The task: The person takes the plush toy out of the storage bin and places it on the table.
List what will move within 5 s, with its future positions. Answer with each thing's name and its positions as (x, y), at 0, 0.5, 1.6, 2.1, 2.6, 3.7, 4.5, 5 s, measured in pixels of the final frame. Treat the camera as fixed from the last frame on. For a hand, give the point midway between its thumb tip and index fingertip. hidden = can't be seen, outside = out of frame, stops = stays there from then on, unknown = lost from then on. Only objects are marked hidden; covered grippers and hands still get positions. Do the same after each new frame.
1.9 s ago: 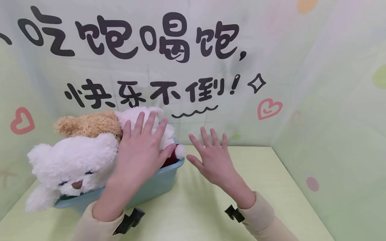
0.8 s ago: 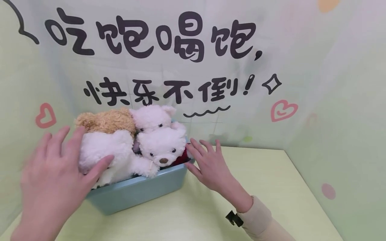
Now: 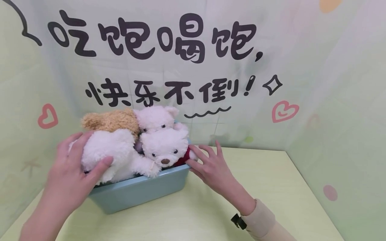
blue plastic storage bin: (140, 182) (153, 175) (175, 170) stops
white teddy bear in red shirt: (167, 153) (167, 153) (167, 153) (167, 153) (200, 149) (213, 139) (250, 126) (268, 118)
large white teddy bear: (111, 159) (131, 153) (159, 145) (167, 144) stops
left hand: (97, 145) (115, 137) (143, 132) (146, 131) (155, 133) (157, 135) (158, 138) (159, 139)
right hand: (184, 166) (195, 166) (213, 169) (197, 151) (185, 151) (198, 139) (231, 121) (263, 112)

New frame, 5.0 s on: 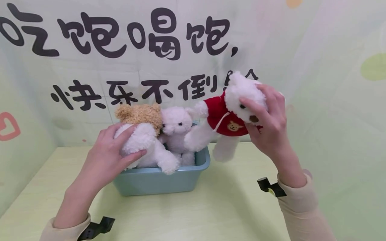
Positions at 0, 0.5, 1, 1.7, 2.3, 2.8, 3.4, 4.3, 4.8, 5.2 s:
white teddy bear in red shirt: (230, 116) (236, 123) (234, 129) (238, 129) (230, 139) (224, 148) (221, 151) (221, 151) (222, 149) (224, 147)
right hand: (238, 108) (240, 115) (236, 119) (241, 117) (225, 127) (217, 134) (214, 137) (214, 134) (213, 130) (210, 127)

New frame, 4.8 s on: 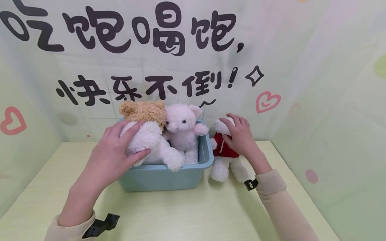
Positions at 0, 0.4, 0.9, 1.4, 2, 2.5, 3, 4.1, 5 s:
white teddy bear in red shirt: (226, 147) (218, 139) stops
large white teddy bear: (148, 145) (148, 145) (148, 145) (148, 145) (135, 143) (141, 140) (153, 133) (236, 107) (261, 124)
left hand: (142, 138) (140, 138) (116, 141) (93, 148) (91, 150) (101, 149) (103, 153) (108, 149) (108, 150)
right hand: (217, 127) (214, 125) (180, 132) (141, 145) (123, 140) (135, 132) (152, 116) (261, 81) (279, 98)

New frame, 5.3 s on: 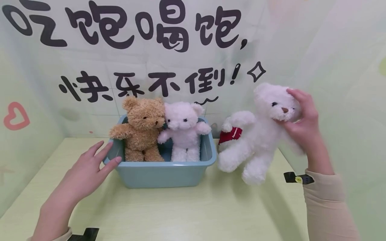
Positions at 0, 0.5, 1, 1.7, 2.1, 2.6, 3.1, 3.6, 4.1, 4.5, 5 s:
large white teddy bear: (264, 133) (245, 156) (241, 170) (235, 183) stops
right hand: (276, 105) (250, 127) (240, 142) (229, 152) (228, 153) (228, 150) (214, 130) (189, 118) (173, 119) (168, 121) (170, 122)

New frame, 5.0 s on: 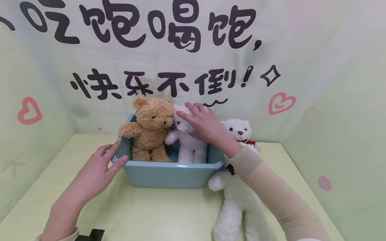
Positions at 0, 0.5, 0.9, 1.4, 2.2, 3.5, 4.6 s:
pale pink teddy bear: (191, 135) (190, 131) (201, 127) (210, 119) (241, 100) (284, 110) (284, 141)
right hand: (178, 123) (182, 117) (198, 115) (214, 104) (257, 79) (293, 91) (285, 123)

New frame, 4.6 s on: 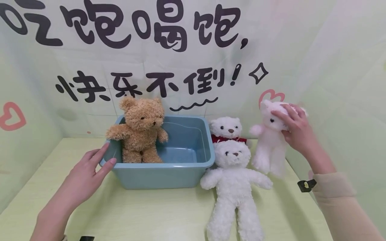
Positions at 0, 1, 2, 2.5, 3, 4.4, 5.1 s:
pale pink teddy bear: (273, 137) (263, 150) (260, 155) (260, 155) (259, 155) (263, 150) (247, 143)
right hand: (273, 120) (259, 134) (253, 138) (253, 138) (255, 137) (256, 135) (232, 112)

